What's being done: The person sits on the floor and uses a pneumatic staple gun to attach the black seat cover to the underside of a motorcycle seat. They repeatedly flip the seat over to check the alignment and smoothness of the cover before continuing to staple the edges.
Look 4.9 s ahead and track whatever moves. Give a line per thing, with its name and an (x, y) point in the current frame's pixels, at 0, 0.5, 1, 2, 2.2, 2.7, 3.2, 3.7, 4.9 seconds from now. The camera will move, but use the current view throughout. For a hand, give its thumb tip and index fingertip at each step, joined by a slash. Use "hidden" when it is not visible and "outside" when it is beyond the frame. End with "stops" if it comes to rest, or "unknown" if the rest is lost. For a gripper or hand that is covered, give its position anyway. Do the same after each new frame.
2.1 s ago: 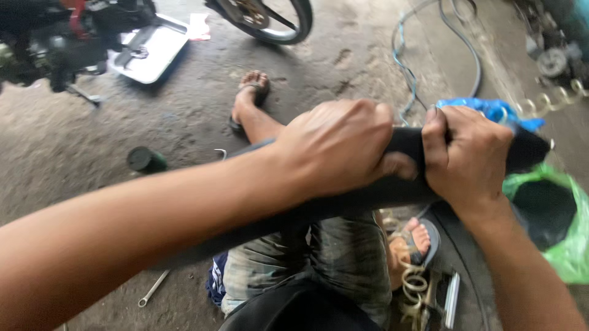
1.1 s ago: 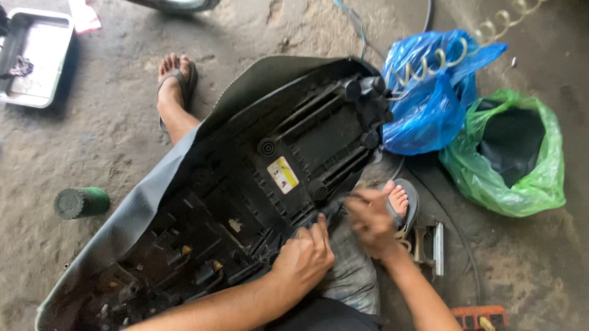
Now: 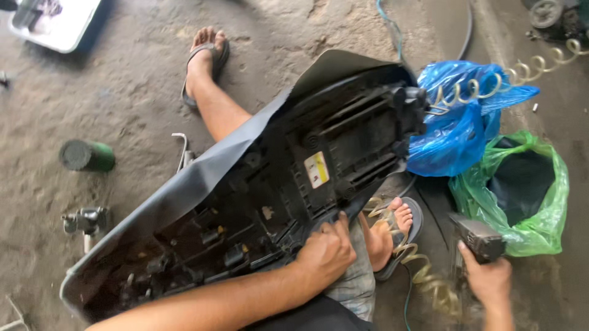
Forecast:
motorcycle seat with black cover: (262, 193) (265, 197) (271, 200) (269, 202) (270, 203) (271, 207) stops
pneumatic staple gun: (477, 253) (395, 219) (387, 215) (384, 224) (389, 224) (380, 228) (376, 225) (388, 226) (371, 245)
left hand: (340, 240)/(343, 214) (346, 241)/(346, 214) (359, 246)/(350, 227) (343, 245)/(340, 227) (353, 242)/(354, 239) (344, 240)/(340, 221) (341, 241)/(343, 225) (371, 251)/(341, 224) (335, 255)/(328, 260)
right hand: (461, 247)/(475, 266) (382, 218)/(405, 230) (376, 218)/(400, 223) (374, 224)/(389, 229) (378, 223)/(401, 233) (366, 230)/(384, 236) (365, 227)/(385, 229) (376, 229)/(396, 237) (355, 239)/(365, 246)

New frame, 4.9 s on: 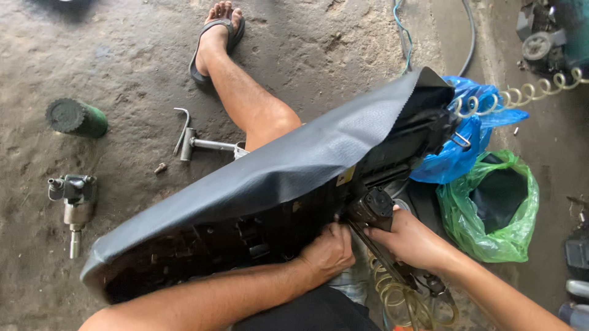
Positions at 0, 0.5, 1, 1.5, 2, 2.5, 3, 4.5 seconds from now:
motorcycle seat with black cover: (278, 191) (281, 191) (294, 180) (302, 176) (301, 178) (301, 177) (301, 169) (311, 165)
pneumatic staple gun: (390, 234) (390, 235) (415, 233) (397, 229) (388, 225) (388, 228) (412, 234) (430, 252)
left hand: (341, 244)/(333, 248) (338, 245)/(331, 252) (338, 251)/(342, 231) (345, 235)/(347, 221) (339, 238)/(343, 227) (335, 242)/(337, 230) (333, 248)/(332, 237) (341, 239)/(350, 219)
right hand: (368, 229)/(378, 236) (367, 231)/(357, 223) (392, 233)/(403, 242) (379, 229)/(401, 231) (371, 222)/(364, 223) (373, 226)/(367, 220) (390, 233)/(407, 239) (414, 249)/(429, 262)

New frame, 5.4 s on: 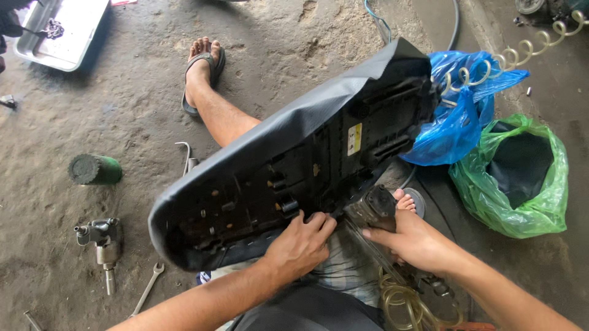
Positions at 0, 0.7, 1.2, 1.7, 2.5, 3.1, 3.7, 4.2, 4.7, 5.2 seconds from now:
motorcycle seat with black cover: (296, 164) (296, 172) (301, 167) (298, 160) (293, 182) (307, 165) (316, 162) (335, 158) (319, 266) (327, 182)
pneumatic staple gun: (388, 232) (370, 229) (372, 229) (383, 244) (423, 223) (414, 213) (425, 250) stops
left hand: (320, 245)/(317, 245) (322, 249)/(320, 244) (319, 247)/(319, 244) (297, 242)/(313, 225) (332, 265)/(327, 240) (305, 266)/(327, 246) (345, 284)/(350, 281) (316, 273)/(371, 257) outside/(370, 258) (374, 95)/(342, 92)
right hand: (364, 232)/(373, 239) (348, 224)/(347, 229) (350, 223)/(374, 236) (367, 241)/(382, 247) (414, 226)/(423, 212) (405, 213)/(421, 204) (367, 179)/(365, 174) (366, 131)/(356, 127) (342, 193)/(348, 197) (371, 143)/(392, 80)

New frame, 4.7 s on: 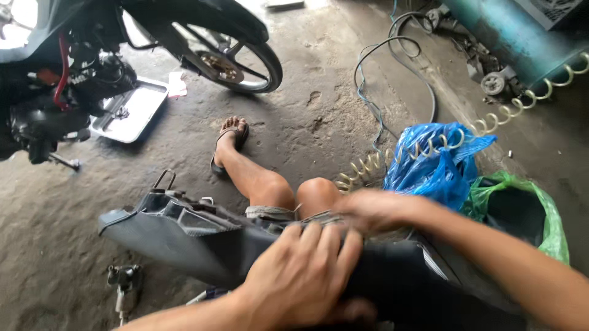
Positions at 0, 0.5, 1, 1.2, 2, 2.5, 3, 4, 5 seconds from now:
motorcycle seat with black cover: (322, 271) (327, 202) (326, 200) (323, 201) (317, 197) (319, 199) (320, 200) (313, 203) (322, 233)
left hand: (375, 307)/(352, 237) (353, 142)/(335, 143) (323, 162)/(289, 134) (327, 148)/(294, 147) (305, 119)/(295, 108) (316, 134)/(298, 140) (310, 124)/(303, 130) (317, 181)/(296, 149) (339, 195)/(307, 186)
right hand: (342, 224)/(346, 227) (354, 172)/(364, 134) (354, 143)/(371, 151) (362, 139)/(375, 159) (338, 130)/(352, 142) (343, 128)/(350, 144) (344, 136)/(355, 140) (352, 141)/(361, 156) (354, 166)/(372, 187)

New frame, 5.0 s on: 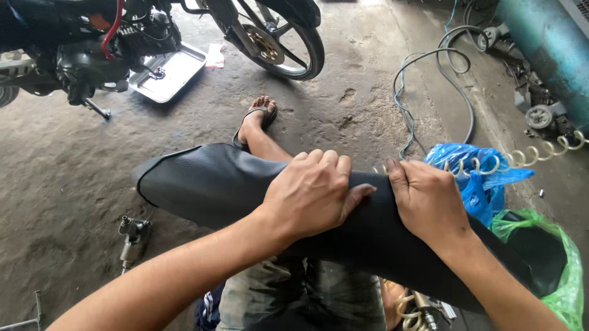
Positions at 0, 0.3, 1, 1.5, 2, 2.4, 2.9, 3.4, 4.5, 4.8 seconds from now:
motorcycle seat with black cover: (345, 225) (347, 233) (307, 225) (301, 232) (297, 231) (290, 237) (295, 240) stops
pneumatic staple gun: (431, 308) (431, 308) (431, 308) (431, 308) (431, 308) (411, 276) (422, 285) (440, 271) (399, 262) (402, 267)
left hand: (372, 190)/(339, 175) (344, 254)/(336, 205) (348, 289)/(371, 273) (344, 288)/(361, 265) (344, 286)/(363, 261) (338, 284)/(360, 258) (348, 284)/(362, 257) (354, 283)/(360, 273) (354, 285)/(358, 287) (351, 281)/(361, 266)
right hand: (391, 164)/(405, 190) (390, 170)/(406, 198) (382, 281)/(380, 273) (376, 271)/(372, 269) (378, 267)/(377, 252) (412, 252)/(414, 249) (405, 290)/(415, 281) (425, 270)/(447, 295) (380, 260)/(399, 268) (382, 265)/(397, 276)

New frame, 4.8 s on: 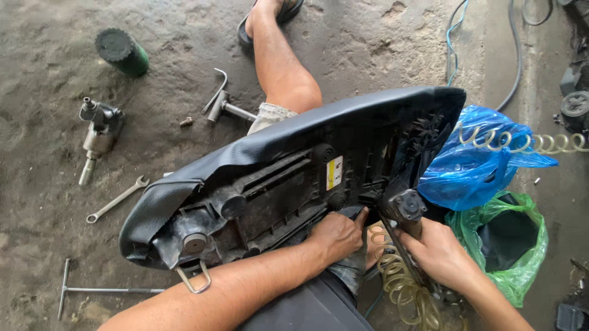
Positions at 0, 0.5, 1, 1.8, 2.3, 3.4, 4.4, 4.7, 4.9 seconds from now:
pneumatic staple gun: (412, 234) (408, 238) (402, 244) (421, 251) (403, 259) (392, 253) (389, 259) (380, 257) (381, 255)
left hand: (350, 232)/(363, 219) (350, 234)/(365, 209) (348, 241)/(355, 235) (347, 236)/(369, 214) (341, 244)/(346, 227) (337, 244)/(329, 248) (325, 259)/(314, 268) (324, 259)/(319, 261) (326, 261)/(320, 262)
right hand: (397, 231)/(408, 245) (395, 240)/(413, 259) (388, 240)/(404, 256) (408, 245)/(423, 270) (392, 259)/(409, 274) (374, 248)/(384, 261) (377, 260)/(395, 276) (365, 252)/(378, 236) (363, 252)/(371, 241)

